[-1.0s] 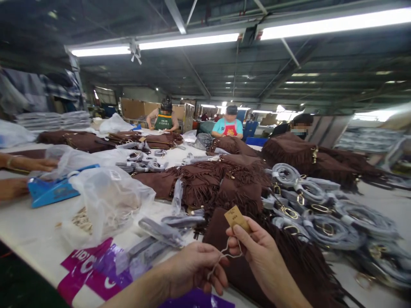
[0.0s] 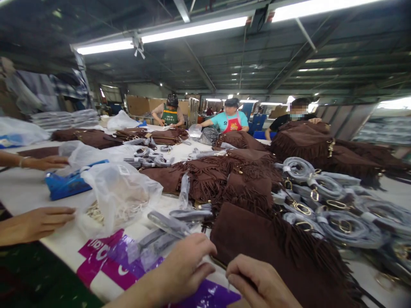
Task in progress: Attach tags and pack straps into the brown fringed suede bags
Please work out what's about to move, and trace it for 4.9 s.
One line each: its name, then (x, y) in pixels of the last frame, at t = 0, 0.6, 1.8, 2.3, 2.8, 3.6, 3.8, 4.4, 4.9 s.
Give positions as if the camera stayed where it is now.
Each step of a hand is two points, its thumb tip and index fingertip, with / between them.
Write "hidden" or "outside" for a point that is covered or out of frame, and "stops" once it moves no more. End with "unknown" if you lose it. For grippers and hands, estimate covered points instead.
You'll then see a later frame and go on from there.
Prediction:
kraft paper hang tag with string: (249, 265) (236, 281) hidden hidden (234, 292) (230, 291) hidden hidden hidden
plastic-wrapped loop strap: (168, 225) (162, 223) (163, 223) (163, 222) (162, 223) (158, 226) (159, 227) (158, 231) (156, 227)
left hand: (211, 270)/(215, 263) (195, 239)/(201, 241) (208, 233)/(203, 243) (203, 238)/(203, 241) (192, 246)/(199, 243) (193, 245)/(197, 243) (194, 249)/(198, 248) (199, 244)/(204, 249) (199, 226)/(200, 233)
right hand: (228, 270)/(227, 284) (219, 237)/(217, 245) (210, 238)/(210, 242) (211, 239)/(210, 247) (218, 245)/(216, 252) (208, 244)/(205, 246) (206, 248)/(203, 250) (209, 253)/(208, 266) (204, 234)/(202, 240)

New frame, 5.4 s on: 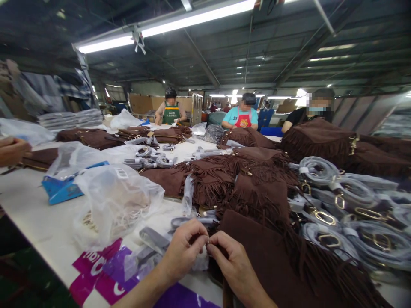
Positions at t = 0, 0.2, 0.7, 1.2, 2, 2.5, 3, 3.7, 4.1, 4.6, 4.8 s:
kraft paper hang tag with string: hidden (222, 291) (217, 281) (218, 256) (180, 209) (172, 230) stops
plastic-wrapped loop strap: (155, 240) (154, 241) (155, 241) (153, 243) (176, 244) (161, 249) stops
left hand: (205, 237)/(206, 245) (210, 248)/(206, 250) (208, 241)/(203, 248) (199, 230)/(196, 236) (178, 210)/(178, 210) (127, 233)/(142, 226) (146, 226)/(160, 213) (154, 229)/(163, 213) (161, 225)/(167, 212) outside unknown
right hand: (209, 243)/(207, 254) (210, 238)/(211, 252) (212, 234)/(214, 242) (228, 258)/(215, 246) (225, 226)/(218, 236) unknown

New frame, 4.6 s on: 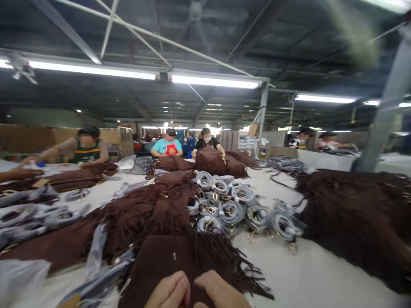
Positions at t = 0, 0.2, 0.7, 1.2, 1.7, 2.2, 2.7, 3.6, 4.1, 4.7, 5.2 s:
brown fringed suede bag: (177, 269) (177, 269) (177, 269) (177, 269) (177, 269) (177, 269) (177, 269) (177, 269) (186, 283) (196, 276) (199, 279)
coiled plastic-wrapped strap with gold clasps: (211, 227) (211, 227) (213, 225) (225, 220) (222, 223) (238, 223) (243, 229) (247, 239) (287, 283) outside hidden

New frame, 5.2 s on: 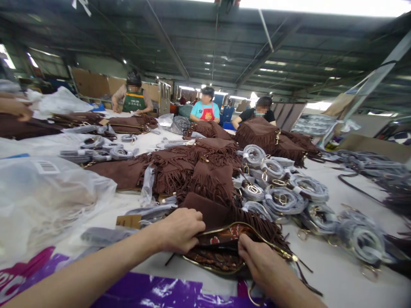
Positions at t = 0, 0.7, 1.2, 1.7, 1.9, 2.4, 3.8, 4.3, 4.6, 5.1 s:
brown fringed suede bag: (225, 238) (224, 236) (222, 232) (223, 230) (223, 228) (226, 227) (224, 228) (221, 221) (223, 224) (225, 230)
left hand: (200, 241)/(199, 238) (192, 210)/(195, 213) (194, 211)/(197, 210) (194, 210)/(195, 210) (195, 209)/(194, 210) (189, 211)/(190, 208) (203, 223)/(197, 237) (212, 229)/(195, 242) unknown
right hand: (244, 250)/(240, 257) (212, 236)/(213, 246) (205, 239)/(207, 247) (197, 235)/(201, 244) (202, 237)/(207, 247) (190, 228)/(195, 235) (220, 203)/(207, 206) (201, 215)/(192, 221) unknown

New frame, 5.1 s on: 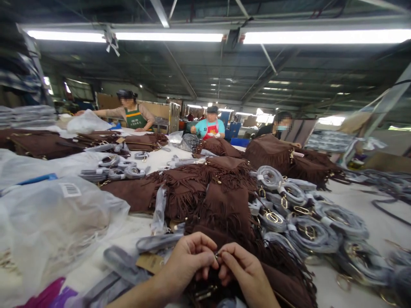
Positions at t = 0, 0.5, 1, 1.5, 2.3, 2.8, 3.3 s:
brown fringed suede bag: (247, 269) (248, 270) (248, 272) (250, 275) (251, 281) (252, 281) (247, 284)
coiled plastic-wrapped strap with gold clasps: (230, 304) (228, 307) (227, 307) outside outside outside outside
left hand: (214, 260)/(215, 251) (213, 256)/(212, 260) (213, 257)/(211, 251) (211, 257)/(210, 250) (211, 255)/(211, 261) (210, 276)/(225, 260) (205, 280)/(216, 295)
right hand: (221, 250)/(217, 261) (218, 254)/(214, 264) (216, 255)/(213, 265) (217, 261)/(215, 275) (219, 262)/(211, 266) unknown

